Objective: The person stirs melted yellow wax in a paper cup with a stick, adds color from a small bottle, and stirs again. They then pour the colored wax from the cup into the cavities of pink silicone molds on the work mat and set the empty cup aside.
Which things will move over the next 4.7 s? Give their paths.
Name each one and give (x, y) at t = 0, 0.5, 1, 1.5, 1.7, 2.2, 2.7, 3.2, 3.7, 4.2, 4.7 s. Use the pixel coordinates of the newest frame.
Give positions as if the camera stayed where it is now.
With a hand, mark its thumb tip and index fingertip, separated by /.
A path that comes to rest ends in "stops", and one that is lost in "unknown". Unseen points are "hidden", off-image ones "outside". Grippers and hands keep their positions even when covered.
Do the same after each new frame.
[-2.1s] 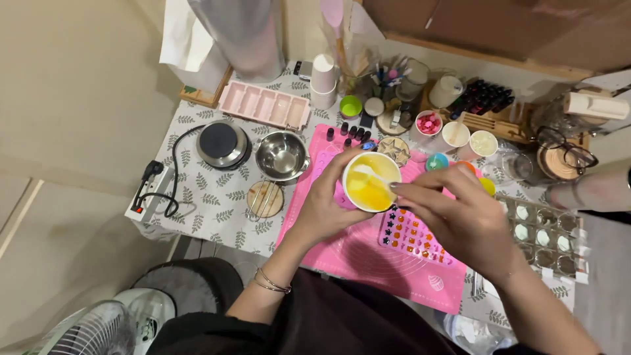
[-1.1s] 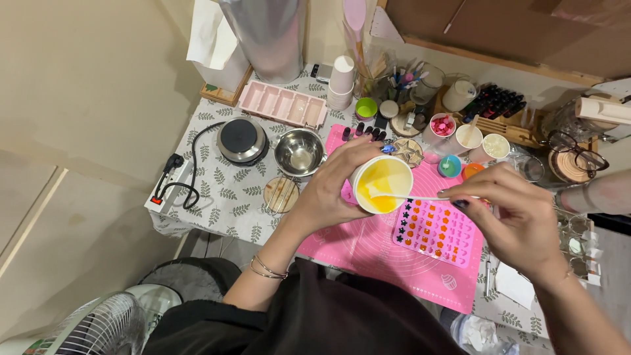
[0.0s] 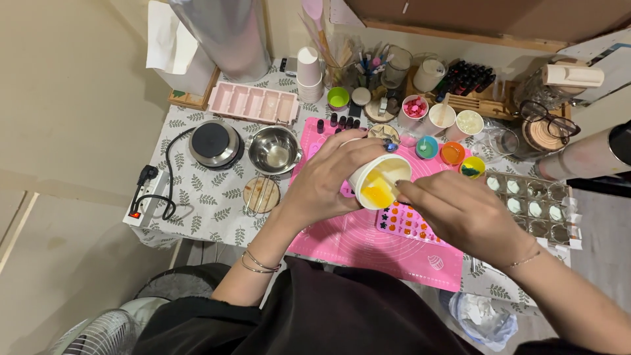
paper cup with yellow wax: (381, 181) (381, 187) (385, 182) (389, 187) (390, 188) (405, 205) (420, 217) (415, 229) (414, 230) (421, 226) (421, 226)
white plastic spoon: (392, 184) (403, 195) (414, 194) (425, 197) (424, 196) (452, 197) (501, 244) (469, 262) (463, 257) (460, 259) (462, 263)
left hand: (375, 202)/(379, 149) (372, 208)/(380, 154) (380, 211)/(383, 149) (384, 220)/(388, 154) (387, 221)/(389, 157) (402, 234)/(404, 178) (422, 242)/(419, 192) (411, 255)/(417, 205) (410, 254)/(417, 206) (415, 253)/(423, 203) (415, 252)/(423, 202)
right hand: (410, 203)/(403, 184) (457, 190)/(444, 190) (461, 190)/(446, 190) (472, 183)/(455, 183) (468, 182)/(451, 183) (491, 193)/(481, 196) (531, 262)/(519, 256) (473, 280)/(473, 270) (461, 275)/(466, 267) (458, 278)/(463, 269) (464, 283)/(469, 273)

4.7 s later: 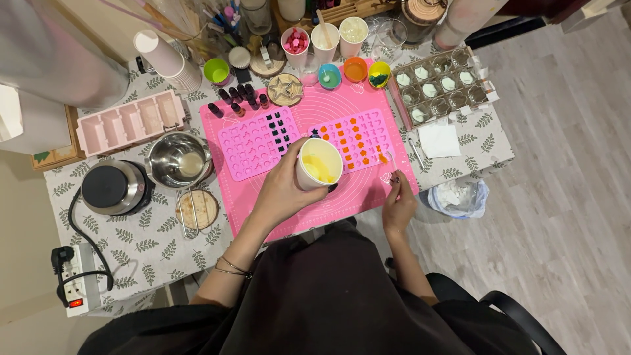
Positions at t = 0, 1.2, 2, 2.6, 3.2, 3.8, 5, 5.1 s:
right hand: (398, 182)/(399, 171) (404, 175)/(403, 171) (404, 170)/(401, 169) stops

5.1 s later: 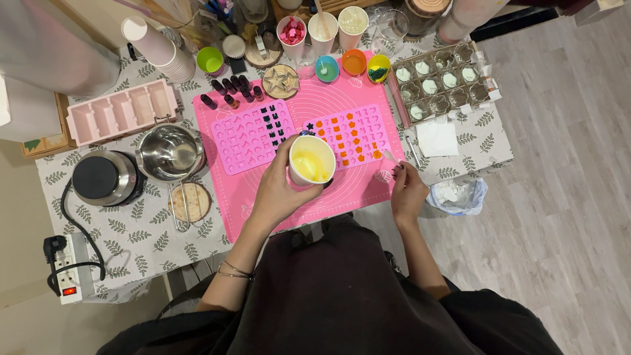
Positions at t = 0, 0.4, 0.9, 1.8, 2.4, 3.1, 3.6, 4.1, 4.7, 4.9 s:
paper cup with yellow wax: (312, 161) (303, 159) (284, 161) (265, 165) (267, 176) (266, 179) (273, 178) (270, 174) stops
white plastic spoon: (393, 160) (392, 160) (402, 147) (366, 96) (323, 128) (292, 163) (298, 180) (287, 178) (280, 176) (272, 180)
left hand: (321, 186)/(298, 136) (316, 184)/(291, 134) (300, 183)/(271, 143) (287, 174)/(252, 152) (289, 185)/(251, 164) (281, 190)/(244, 166) (288, 187)/(253, 162) (287, 184)/(246, 156) (289, 181)/(244, 153) (292, 181)/(247, 152)
right hand: (402, 167)/(401, 163) (401, 166)/(400, 160) (411, 160)/(407, 155) (393, 107)/(383, 106) (354, 124)/(343, 125) (330, 157)/(322, 147) (329, 184)/(315, 176) (318, 178)/(303, 171) (308, 174)/(296, 169) (294, 179)/(286, 173)

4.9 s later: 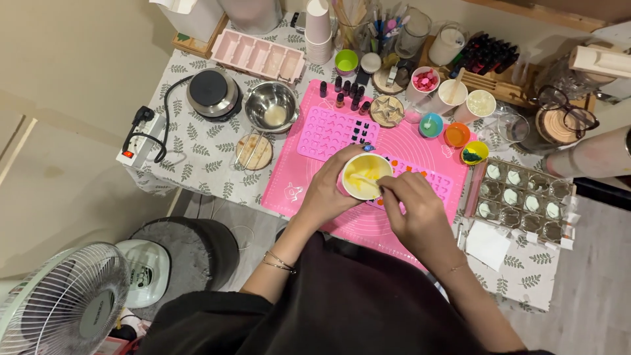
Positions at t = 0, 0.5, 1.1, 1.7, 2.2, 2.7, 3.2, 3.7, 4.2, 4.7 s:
paper cup with yellow wax: (366, 177) (360, 179) (367, 180) (364, 176) (367, 178) (362, 183) (367, 184) (333, 166) (320, 170) (324, 173)
white plastic spoon: (370, 182) (375, 188) (375, 185) (371, 184) (367, 187) (371, 192) (370, 187) (389, 163) (372, 153) (368, 143)
steel melting pot with wire handle: (271, 107) (271, 107) (271, 107) (271, 107) (271, 107) (271, 107) (271, 107) (271, 107) (271, 107) (285, 114)
left hand: (373, 195)/(361, 150) (370, 197)/(355, 151) (376, 199)/(360, 152) (378, 195)/(359, 148) (378, 197)/(360, 151) (371, 198)/(360, 158) (372, 199)/(365, 159) (349, 186)/(325, 147) (314, 192)/(311, 163) (280, 158)/(279, 166)
right hand: (387, 194)/(385, 185) (398, 201)/(393, 188) (388, 198)/(387, 190) (383, 197)/(382, 189) (386, 202)/(384, 190) (388, 201)/(384, 192) (382, 206)/(378, 196) (411, 183)/(408, 174) (397, 167)/(394, 156) (393, 156)/(392, 148)

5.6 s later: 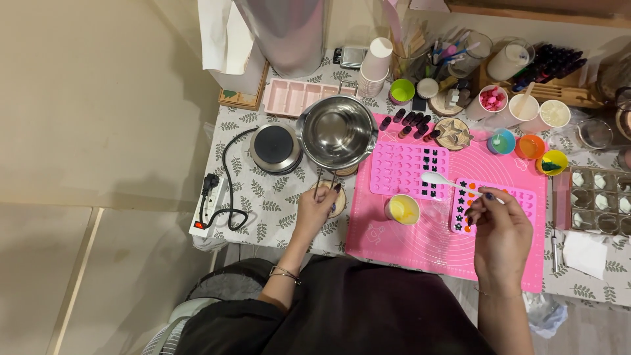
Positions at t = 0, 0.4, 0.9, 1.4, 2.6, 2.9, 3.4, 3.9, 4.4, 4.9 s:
white plastic spoon: (455, 184) (454, 183) (447, 186) (432, 177) (290, 192) stops
steel melting pot with wire handle: (337, 132) (342, 126) (286, 127) (276, 130) stops
left hand: (335, 192)/(329, 208) (336, 189)/(331, 204) (290, 171)/(305, 193) (267, 172)/(290, 191) (265, 198)/(250, 187) (264, 198)/(251, 187) (262, 198)/(248, 187) (267, 198)/(252, 186) stops
right hand: (491, 199)/(485, 191) (489, 198)/(482, 189) (481, 198)/(474, 190) (463, 186)/(458, 180) (299, 175)/(295, 170) (306, 168)/(301, 165) (303, 170)/(300, 166) (302, 171)/(298, 166) stops

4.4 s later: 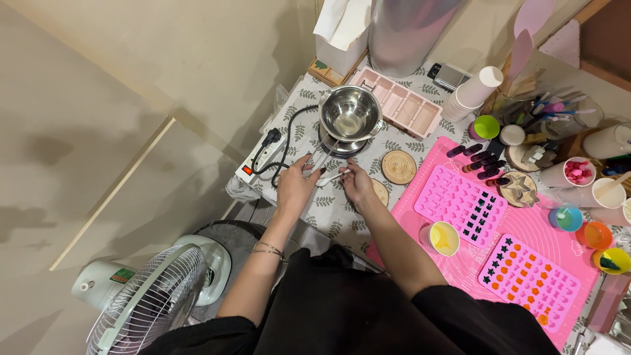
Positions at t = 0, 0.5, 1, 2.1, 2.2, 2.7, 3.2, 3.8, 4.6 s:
white plastic spoon: (333, 177) (334, 179) (336, 178) (339, 176) (340, 175) (340, 175) (383, 186) (516, 235) (570, 276)
left hand: (318, 171)/(308, 157) (319, 172)/(308, 157) (320, 173)/(308, 158) (325, 175)/(312, 157) (325, 176)/(314, 157) (325, 176)/(310, 157) (317, 184)/(306, 162) (434, 262)/(452, 212) (455, 257)/(427, 207)
right hand: (350, 166)/(348, 158) (349, 168)/(347, 159) (352, 166)/(350, 158) (352, 167)/(349, 159) (352, 167)/(349, 159) (350, 167)/(349, 158) (407, 181)/(399, 172) (551, 264)/(553, 246) (617, 301)/(605, 281)

